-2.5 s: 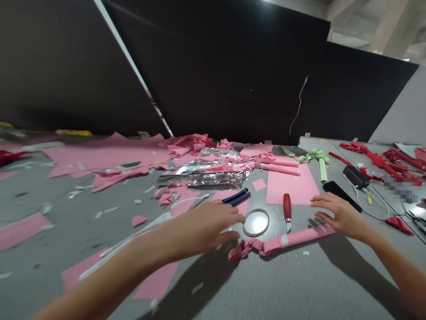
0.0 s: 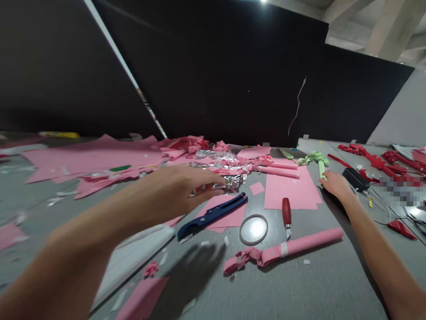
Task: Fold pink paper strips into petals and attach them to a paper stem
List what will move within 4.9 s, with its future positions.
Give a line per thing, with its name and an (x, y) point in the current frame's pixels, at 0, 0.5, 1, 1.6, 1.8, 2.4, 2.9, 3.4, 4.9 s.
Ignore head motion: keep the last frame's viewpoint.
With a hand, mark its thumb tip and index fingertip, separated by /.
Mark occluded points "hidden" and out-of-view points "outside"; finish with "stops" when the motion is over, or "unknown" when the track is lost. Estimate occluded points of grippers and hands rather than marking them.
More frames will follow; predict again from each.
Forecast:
red-handled craft knife: (287, 216) (287, 216) (287, 216) (287, 216) (287, 216) (287, 216) (287, 215) (286, 200) (281, 195)
pink paper stem with petals: (284, 250) (284, 250) (284, 250) (284, 250) (284, 250) (284, 250) (284, 250) (284, 250) (294, 184)
small pink paper sheet: (226, 216) (226, 216) (226, 216) (226, 216) (226, 216) (226, 216) (226, 216) (226, 216) (212, 208)
right hand: (322, 179)/(323, 177) (323, 178)/(325, 174) (322, 173)/(323, 172) (303, 183)/(300, 182) (303, 183)/(299, 183) (298, 192)/(294, 191) (297, 214)/(287, 219) (296, 201)/(290, 200) (302, 188)/(290, 185)

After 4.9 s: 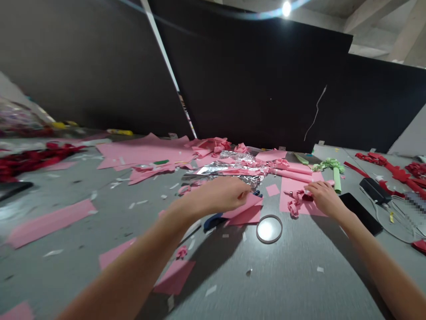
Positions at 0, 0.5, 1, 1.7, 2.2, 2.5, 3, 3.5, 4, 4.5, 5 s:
pink paper stem with petals: (309, 190) (316, 192) (321, 192) stops
small pink paper sheet: (244, 204) (272, 193) (295, 198) (286, 207) (293, 213) (294, 223) (297, 225) (299, 225) (303, 216) (305, 216) (315, 211)
left hand: (238, 197)/(235, 204) (258, 192)/(256, 199) (277, 215)/(273, 215) (274, 216)/(279, 201) (293, 216)/(291, 201) (292, 205)/(288, 210) (291, 208)/(292, 214) (292, 206)/(291, 215) (292, 224)/(283, 234) (292, 224)/(281, 240) (303, 220)/(288, 238)
right hand: (316, 194)/(304, 190) (297, 195)/(295, 200) (288, 201)/(291, 207) (292, 200)/(288, 209) (290, 201)/(286, 203) (289, 207)/(285, 209) (291, 209)/(284, 211) (291, 209)/(285, 212) (298, 201)/(295, 210) (298, 201)/(297, 210) (301, 199)/(301, 209)

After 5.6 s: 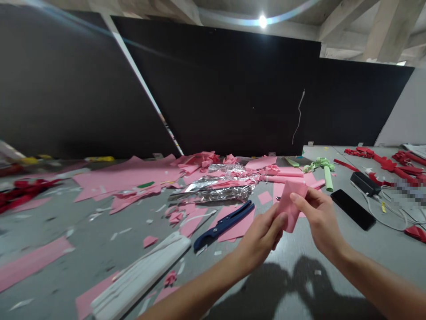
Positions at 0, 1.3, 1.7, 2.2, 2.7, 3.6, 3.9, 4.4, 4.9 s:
small pink paper sheet: (291, 205) (286, 204) (288, 206) (278, 228) (277, 227) (273, 230) (273, 225) (270, 218) (268, 209)
left hand: (288, 213)/(285, 225) (284, 212)/(282, 227) (284, 213)/(285, 224) (272, 202)/(275, 207) (272, 203)/(277, 209) (271, 204)/(276, 211) (270, 202)/(275, 210) (264, 196)/(267, 207) (260, 191)/(265, 205)
right hand: (290, 194)/(290, 203) (288, 192)/(292, 210) (292, 190)/(295, 212) (281, 205)/(286, 226) (282, 207)/(282, 227) (281, 206)/(278, 220) (277, 207)/(279, 228) (270, 214)/(280, 236) (275, 216)/(278, 230)

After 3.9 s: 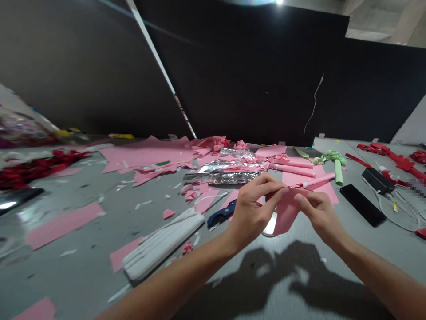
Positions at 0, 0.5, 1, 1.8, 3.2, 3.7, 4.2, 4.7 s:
small pink paper sheet: (287, 211) (284, 204) (281, 195) (285, 252) (277, 286) (280, 279) (280, 282) (280, 276)
left hand: (286, 188)/(289, 197) (280, 182)/(282, 193) (276, 176)/(279, 190) (281, 224)/(274, 246) (278, 262)/(275, 288) (276, 258)/(279, 276) (276, 257)/(273, 282) (272, 253)/(268, 279)
right hand: (293, 194)/(291, 214) (284, 200)/(291, 222) (287, 203)/(289, 216) (304, 234)/(285, 227) (284, 262)/(287, 279) (285, 257)/(286, 277) (284, 263)/(294, 287) (283, 267)/(302, 289)

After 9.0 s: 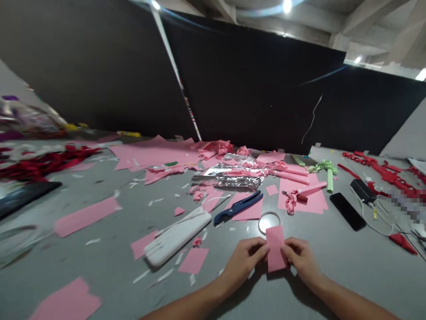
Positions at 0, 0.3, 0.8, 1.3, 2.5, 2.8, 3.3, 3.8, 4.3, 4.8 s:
small pink paper sheet: (276, 248) (277, 245) (278, 249) (281, 255) (278, 253) (280, 250) (284, 245) (286, 244) (282, 245) (281, 249)
left hand: (275, 243)/(269, 258) (273, 243)/(268, 257) (276, 257)/(277, 259) (273, 256)/(276, 252) (266, 247)/(263, 264) (267, 244)/(266, 261) (272, 252)/(270, 266) (270, 252)/(268, 266) (268, 253)/(270, 236) (275, 267)/(278, 238)
right hand: (282, 243)/(278, 254) (286, 240)/(283, 246) (277, 258)/(274, 251) (285, 248)/(283, 264) (289, 242)/(285, 252) (292, 241)/(286, 248) (286, 245)/(286, 262) (286, 244)/(287, 266) (283, 246)/(282, 268) (276, 264)/(276, 272)

